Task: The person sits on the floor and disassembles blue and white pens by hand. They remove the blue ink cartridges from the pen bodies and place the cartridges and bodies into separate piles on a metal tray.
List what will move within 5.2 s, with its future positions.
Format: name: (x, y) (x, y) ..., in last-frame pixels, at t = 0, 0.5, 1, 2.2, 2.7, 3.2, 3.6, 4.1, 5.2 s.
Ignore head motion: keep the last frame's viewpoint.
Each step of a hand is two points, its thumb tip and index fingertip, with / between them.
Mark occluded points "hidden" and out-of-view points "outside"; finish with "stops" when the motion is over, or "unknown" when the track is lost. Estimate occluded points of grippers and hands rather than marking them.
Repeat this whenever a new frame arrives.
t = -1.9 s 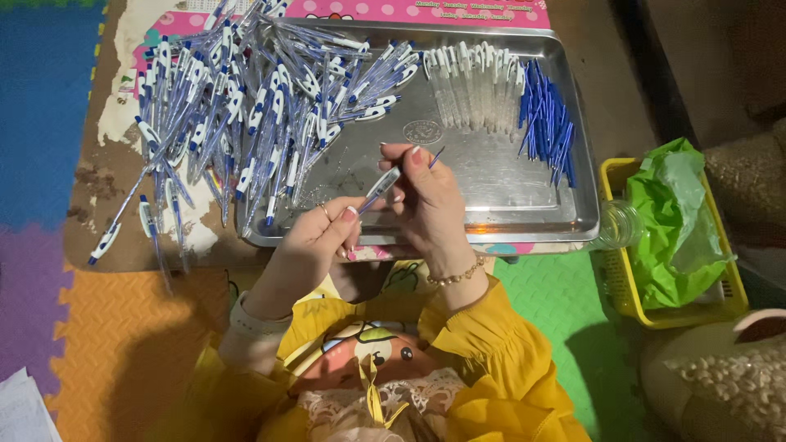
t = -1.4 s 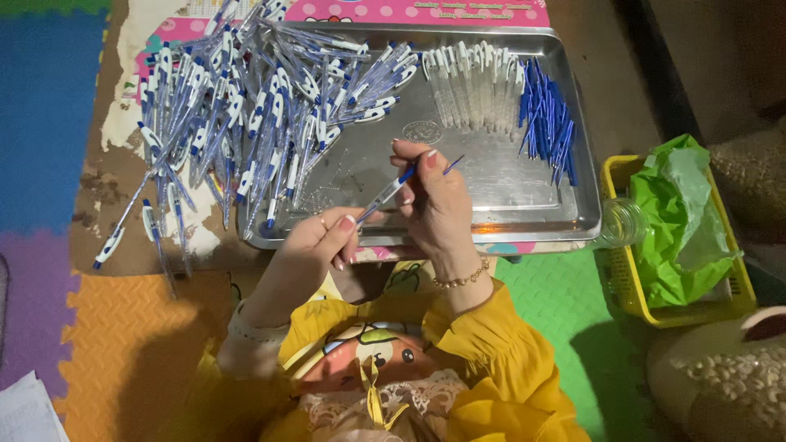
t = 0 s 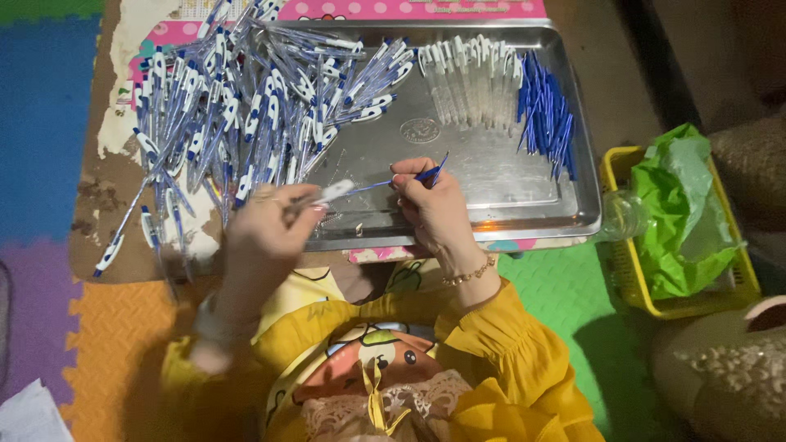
clear pen with white clip: (313, 200) (344, 205) (326, 192) hidden hidden hidden hidden hidden hidden
clear pen with white clip: hidden hidden hidden hidden (314, 104) (343, 186) (353, 195) (362, 196) (373, 204)
blue ink cartridge: (386, 183) (419, 165) hidden hidden hidden hidden hidden hidden hidden
thin blue refill used as a poking tool: (441, 163) hidden hidden (403, 181) (413, 186) (364, 226) (378, 192) (372, 197) (437, 176)
left hand: (313, 207)/(313, 198) (345, 220)/(346, 211) (330, 210)/(338, 184) (335, 179)/(340, 172) (297, 130)/(298, 112) (356, 199)/(364, 185) (355, 206)/(363, 183) (362, 214)/(364, 190) (369, 214)/(384, 196)
right hand: (393, 181)/(396, 172) (427, 151)/(431, 158) (568, 132)/(588, 128) (406, 181)/(409, 186) (411, 187)/(412, 186) (367, 227)/(362, 223) (380, 197)/(376, 186) (373, 197)/(370, 187) (415, 174)/(405, 166)

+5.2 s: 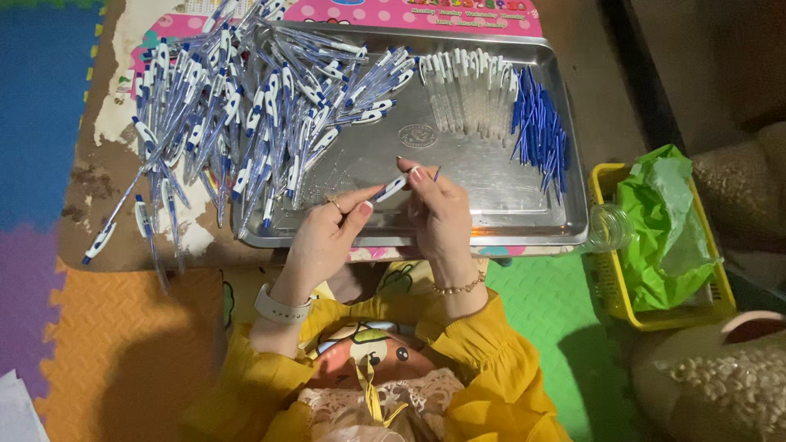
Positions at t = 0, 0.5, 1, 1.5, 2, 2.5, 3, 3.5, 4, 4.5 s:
clear pen with white clip: (373, 200) (376, 208) (306, 208) (343, 219) (289, 201) (369, 180) (363, 179) (450, 124) hidden hidden
blue ink cartridge: hidden (417, 182) (351, 180) (392, 186) (399, 181) (407, 178) (573, 143) hidden hidden hidden
thin blue refill used as a poking tool: (436, 176) (461, 172) (474, 172) (443, 177) (446, 176) (450, 180) (462, 160) (472, 143) (438, 166) (402, 190)
left hand: (370, 209)/(384, 192) (361, 216)/(386, 213) (294, 224)/(308, 208) (334, 233)/(346, 218) (290, 198)/(295, 187) (361, 192)/(366, 177) (360, 192)/(363, 176) (366, 197)/(368, 174) (370, 197)/(378, 191) (300, 146)/(298, 123)
right hand: (416, 172)/(405, 165) (444, 165)/(426, 164) (466, 160)/(449, 161) (400, 171)/(404, 179) (406, 167)/(409, 171) (408, 168)/(410, 171) (562, 141)/(574, 145) (451, 146)/(454, 149) (440, 148)/(435, 143) (403, 193)/(402, 189)

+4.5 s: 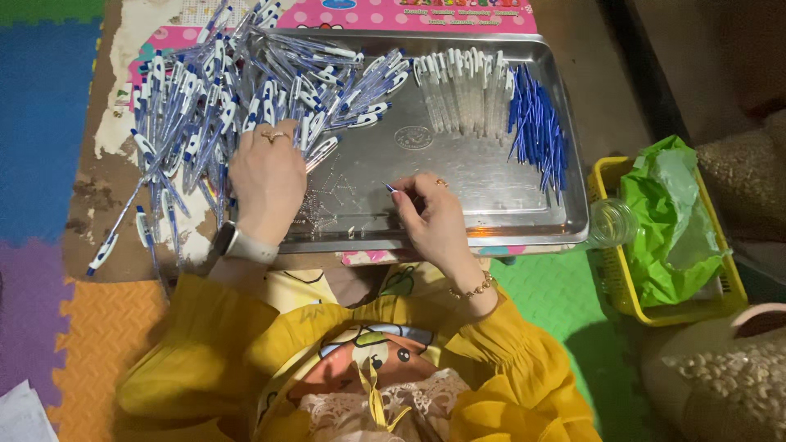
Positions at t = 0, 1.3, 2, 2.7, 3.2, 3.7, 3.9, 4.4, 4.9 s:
clear pen with white clip: hidden (343, 196) (345, 197) (343, 199) (341, 197) (346, 197) (349, 204) (345, 166) (331, 166)
blue ink cartridge: hidden hidden hidden hidden hidden hidden (375, 168) (394, 163) (385, 170)
thin blue refill used as a poking tool: (395, 192) (353, 191) (354, 192) (354, 193) hidden hidden hidden (421, 166) (425, 170)
left hand: (293, 151)/(290, 128) (350, 199)/(345, 168) (354, 197)/(349, 172) (354, 202)/(348, 173) (351, 196)/(345, 168) (341, 197)/(349, 182) (342, 196)/(359, 187) (344, 169)/(350, 158) (350, 169)/(321, 175)
right hand: (397, 194)/(395, 190) (357, 194)/(353, 184) (358, 197)/(353, 186) (358, 195)/(353, 188) (354, 194)/(349, 184) (371, 160)/(363, 159) (394, 146)/(382, 144) (395, 157)/(387, 168) (387, 168)/(382, 170)

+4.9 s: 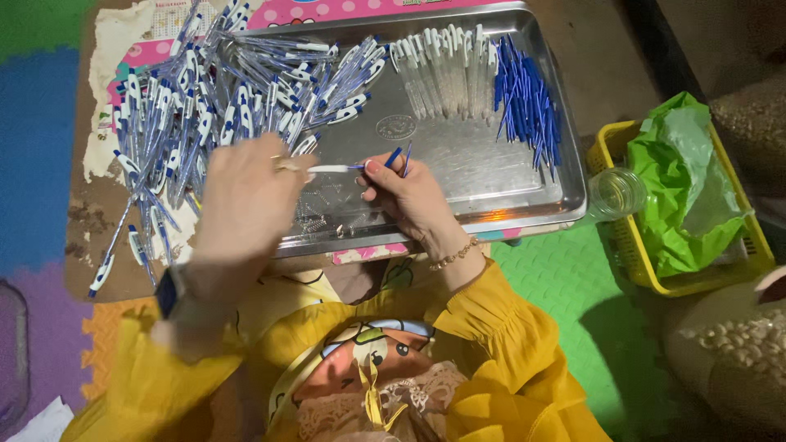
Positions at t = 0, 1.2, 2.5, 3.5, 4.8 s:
clear pen with white clip: (302, 169) (278, 194) hidden hidden hidden
blue ink cartridge: (366, 166) (482, 122) hidden hidden hidden
thin blue refill used as a poking tool: (407, 161) hidden (451, 93) (331, 174) hidden
left hand: (322, 170)/(294, 180) (289, 202)/(287, 199) (357, 219)/(365, 210) (314, 186)/(306, 162) (322, 197)/(315, 172)
right hand: (367, 164)/(363, 166) (455, 121)/(458, 124) (418, 94)/(442, 99) (333, 178)/(333, 170) (332, 192)/(324, 182)

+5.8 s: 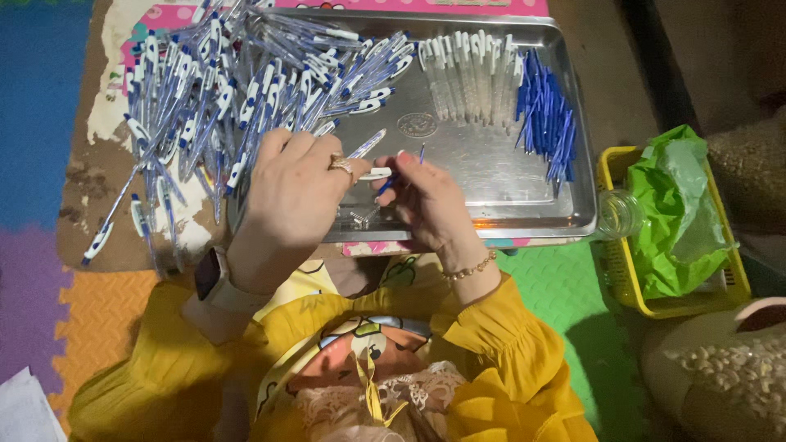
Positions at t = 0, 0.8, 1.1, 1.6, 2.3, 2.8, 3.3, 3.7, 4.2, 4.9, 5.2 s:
clear pen with white clip: (354, 177) (278, 177) (316, 183) (301, 175) (377, 157) (521, 81) hidden hidden hidden hidden hidden
clear pen with white clip: (357, 153) (357, 153) (357, 153) (357, 153) (357, 153) (357, 153) (334, 146) (341, 166) (323, 172) (304, 179) (306, 184)
blue ink cartridge: hidden (381, 167) (392, 171) (558, 87) hidden hidden hidden hidden hidden hidden hidden
thin blue refill used as a poking tool: (421, 155) (438, 158) (446, 159) (431, 170) (408, 187) (532, 78) (509, 90) (511, 90) (447, 116) (327, 164) (325, 168)
left hand: (356, 167)/(352, 171) (273, 182)/(279, 168) (318, 182)/(327, 169) (314, 174)/(296, 175) (380, 174)/(368, 153) (321, 177)/(320, 169) (296, 189)/(302, 168) (304, 195)/(311, 173) (321, 170)/(320, 151) (302, 174)/(301, 138) (307, 178)/(310, 144)
right hand: (400, 154)/(380, 161) (406, 160)/(404, 164) (414, 160)/(415, 166) (564, 96)/(572, 97) (380, 192)/(376, 185) (521, 87)/(528, 74) (503, 98)/(507, 93) (500, 97)/(504, 82) (345, 202)/(337, 190) (329, 167)/(328, 159) (326, 169)/(321, 163)

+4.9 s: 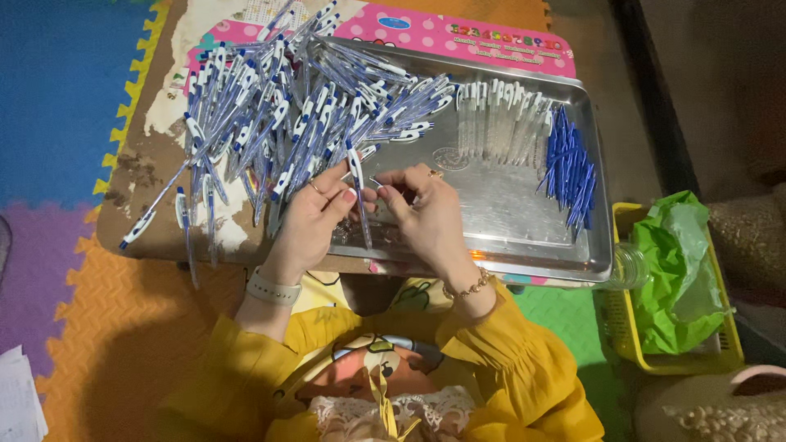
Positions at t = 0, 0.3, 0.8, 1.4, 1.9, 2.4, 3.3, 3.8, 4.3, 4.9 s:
clear pen with white clip: (360, 196) (362, 201) (362, 202) (365, 199) (358, 200) (361, 200) (366, 194) (341, 188) (353, 196) (362, 186)
blue ink cartridge: hidden hidden hidden hidden hidden hidden (408, 184) (407, 184) (471, 186) hidden
thin blue refill used as a poking tool: (378, 185) (376, 188) (376, 192) (380, 192) (384, 193) (382, 175) (434, 178) (459, 180) hidden hidden
left hand: (352, 191)/(354, 158) (357, 196)/(363, 165) (357, 202)/(363, 169) (369, 206)/(362, 167) (361, 203)/(368, 168) (371, 204)/(374, 160) (357, 193)/(373, 183) (338, 206)/(337, 190) (353, 208)/(353, 203) (366, 205)/(368, 200)
right hand: (380, 189)/(380, 181) (377, 190)/(373, 183) (374, 196)/(370, 191) (377, 197)/(373, 187) (385, 195)/(383, 188) (390, 179)/(380, 173) (412, 176)/(399, 185) (438, 167)/(436, 177) (480, 171)/(484, 173) (556, 178)/(553, 163)

